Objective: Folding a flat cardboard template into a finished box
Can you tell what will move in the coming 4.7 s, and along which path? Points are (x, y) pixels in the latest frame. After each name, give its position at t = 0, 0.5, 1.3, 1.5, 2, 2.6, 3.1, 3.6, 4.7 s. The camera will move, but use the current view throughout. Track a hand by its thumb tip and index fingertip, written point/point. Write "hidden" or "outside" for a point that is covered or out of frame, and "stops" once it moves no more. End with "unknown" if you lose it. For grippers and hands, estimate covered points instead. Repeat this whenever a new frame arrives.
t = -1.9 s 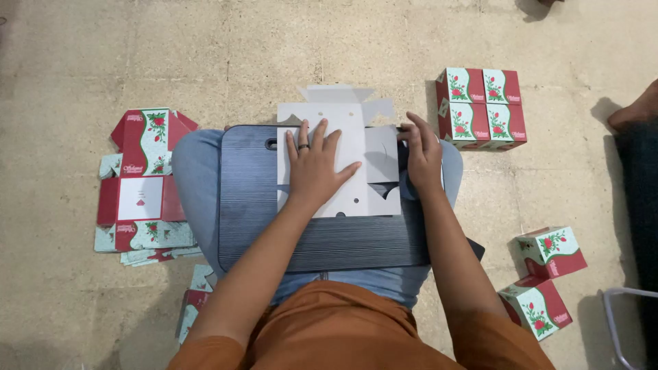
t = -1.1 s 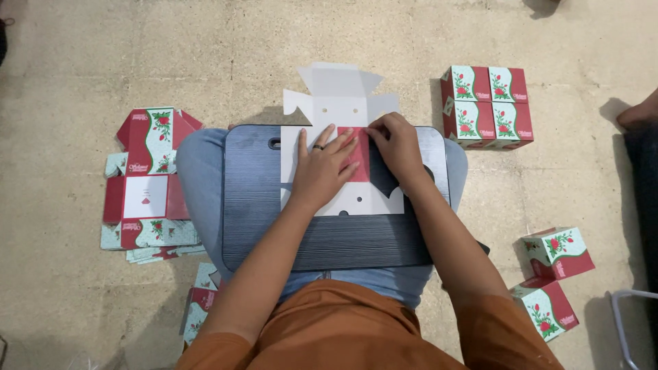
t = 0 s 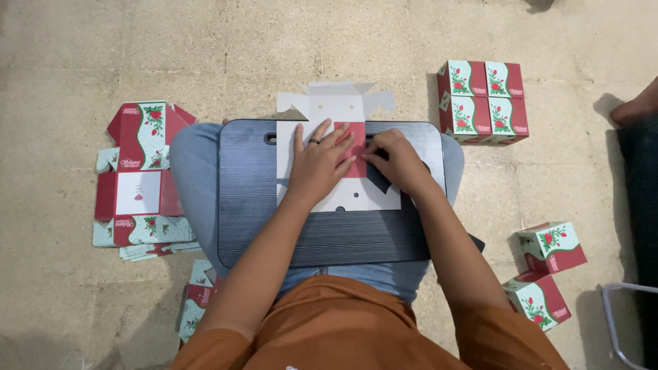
red and mint floral cardboard box template: (336, 148) (334, 144) (327, 143) (325, 142) (326, 143) (321, 142) (319, 144) (306, 143) (296, 157)
left hand: (355, 157)/(355, 136) (353, 151)/(352, 129) (357, 182)/(356, 139) (357, 182)/(356, 139) (355, 182)/(356, 139) (355, 178)/(352, 136) (352, 160)/(348, 133) (322, 163)/(311, 154) (341, 154)/(339, 116)
right hand: (365, 159)/(369, 154) (396, 162)/(400, 155) (365, 159)/(368, 153) (361, 165)/(367, 162) (367, 172)/(370, 171) (369, 191)/(373, 192) (347, 200)/(359, 158) (372, 144)/(377, 144) (377, 131)/(383, 118)

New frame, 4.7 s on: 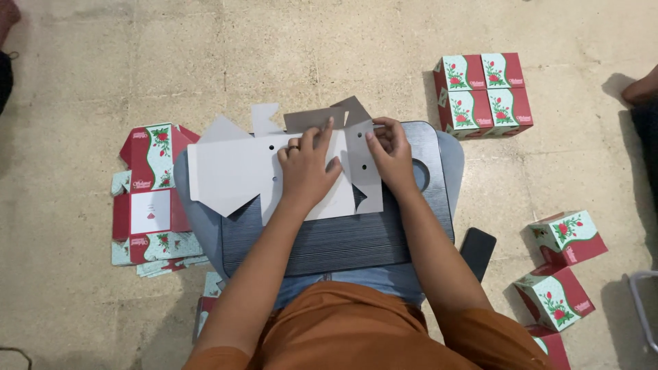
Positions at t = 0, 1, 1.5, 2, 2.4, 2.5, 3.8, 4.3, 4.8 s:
red and mint floral cardboard box template: (291, 166) (284, 164) (280, 170) (279, 178) (278, 179) (278, 179) (277, 179) (276, 179) (269, 174)
left hand: (335, 159)/(330, 122) (339, 152)/(327, 104) (329, 162)/(335, 141) (327, 167)/(334, 150) (329, 166)/(334, 152) (327, 166)/(333, 151) (328, 165)/(334, 151) (306, 165)/(314, 141) (325, 161)/(306, 136)
right hand: (369, 134)/(375, 121) (341, 160)/(336, 146) (346, 146)/(347, 143) (344, 172)/(348, 169) (344, 158)/(350, 158) (343, 141)/(350, 143) (345, 160)/(349, 161) (316, 225)/(330, 161) (323, 238)/(312, 182)

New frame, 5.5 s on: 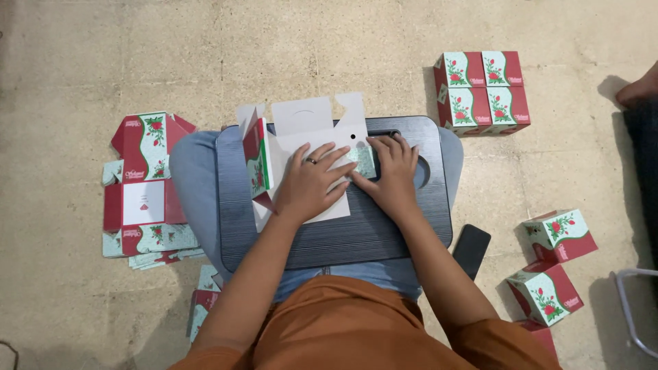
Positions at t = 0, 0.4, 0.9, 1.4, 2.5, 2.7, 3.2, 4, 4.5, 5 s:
red and mint floral cardboard box template: (303, 156) (302, 159) (283, 164) (281, 165) (288, 150) (289, 149) (289, 144) stops
left hand: (348, 183)/(355, 167) (339, 179)/(353, 167) (333, 175)/(351, 165) (329, 167)/(344, 155) (333, 190)/(329, 167) (340, 204)/(339, 171) (319, 156)/(323, 145) (300, 145)/(309, 140) (298, 146)/(307, 142) (300, 149)/(308, 146)
right hand: (354, 173)/(369, 139) (359, 174)/(373, 134) (345, 182)/(367, 137) (351, 181)/(370, 139) (372, 158)/(392, 130) (378, 156)/(404, 128) (370, 154)/(380, 145) (307, 173)/(348, 111) (298, 178)/(330, 114) (339, 152)/(364, 108)

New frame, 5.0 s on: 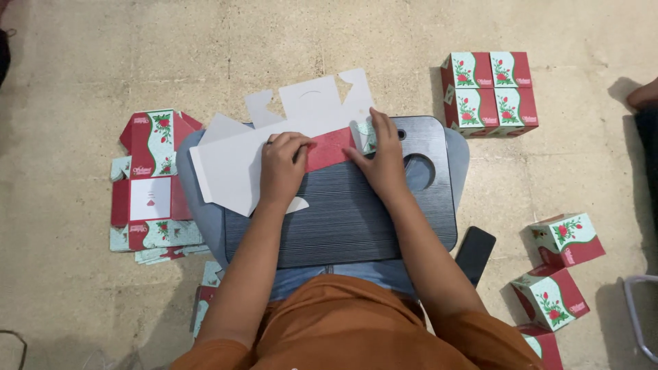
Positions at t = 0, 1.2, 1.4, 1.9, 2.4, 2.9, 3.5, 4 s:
red and mint floral cardboard box template: (291, 142) (292, 141) (291, 141) (292, 141) (295, 142) (309, 136) (310, 130) (314, 127)
left hand: (306, 146)/(314, 143) (305, 148)/(316, 148) (304, 148)/(315, 147) (307, 146)/(313, 137) (315, 155)/(307, 117) (330, 192)/(313, 141) (309, 175)/(315, 154) (312, 154)/(312, 139)
right hand: (345, 151)/(371, 107) (316, 169)/(341, 114) (344, 154)/(352, 113) (318, 172)/(341, 118) (345, 155)/(386, 106) (372, 135)/(410, 98) (369, 137)/(402, 102) (332, 161)/(348, 130)

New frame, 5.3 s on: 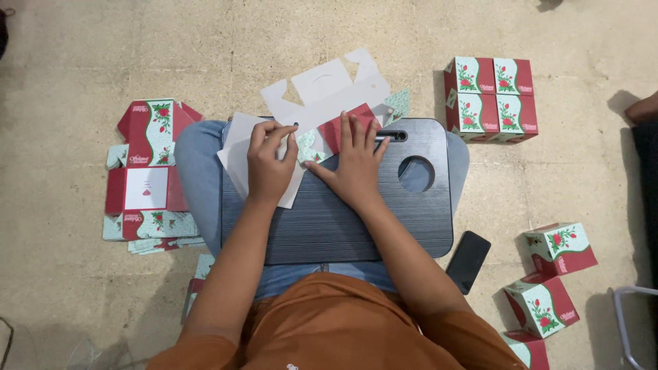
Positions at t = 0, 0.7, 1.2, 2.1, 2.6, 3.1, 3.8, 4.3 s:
red and mint floral cardboard box template: (311, 123) (358, 108) (357, 108) (352, 108) (353, 106) (348, 107) (335, 129) (317, 167)
left hand: (290, 136)/(295, 127) (330, 188)/(333, 160) (308, 147)/(310, 139) (305, 150)/(288, 126) (302, 149)/(287, 128) (301, 157)/(293, 134) (298, 157)/(312, 153) (270, 141)/(285, 139)
right hand: (306, 168)/(345, 112) (355, 144)/(372, 124) (344, 148)/(361, 120) (296, 176)/(325, 116) (336, 151)/(359, 110) (348, 153)/(363, 116) (360, 161)/(364, 127) (360, 161)/(350, 137)

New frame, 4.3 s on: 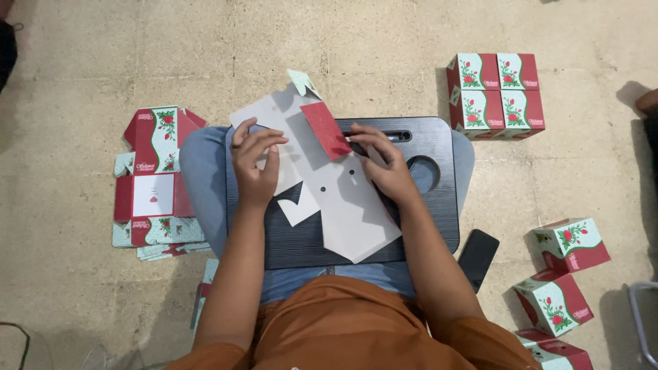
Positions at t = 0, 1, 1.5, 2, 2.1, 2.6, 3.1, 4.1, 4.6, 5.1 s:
red and mint floral cardboard box template: (319, 170) (294, 140) (282, 141) (276, 152) (278, 155) (264, 166) (264, 167) (273, 160) (261, 166) (261, 166)
left hand: (272, 146)/(286, 143) (299, 167)/(323, 159) (328, 166)/(313, 135) (330, 174)/(347, 137) (337, 168)/(342, 131) (336, 169)/(330, 136) (338, 175)/(353, 151) (337, 172)/(353, 150) (337, 170)/(349, 146) (326, 159)/(336, 143)
right hand: (362, 162)/(351, 139) (345, 169)/(351, 151) (371, 136)/(374, 134) (372, 127)/(370, 115) (384, 126)/(381, 114) (359, 137)/(369, 127) (357, 129)/(374, 133) (356, 152)/(367, 133) (354, 184)/(362, 139) (350, 161)/(362, 141)

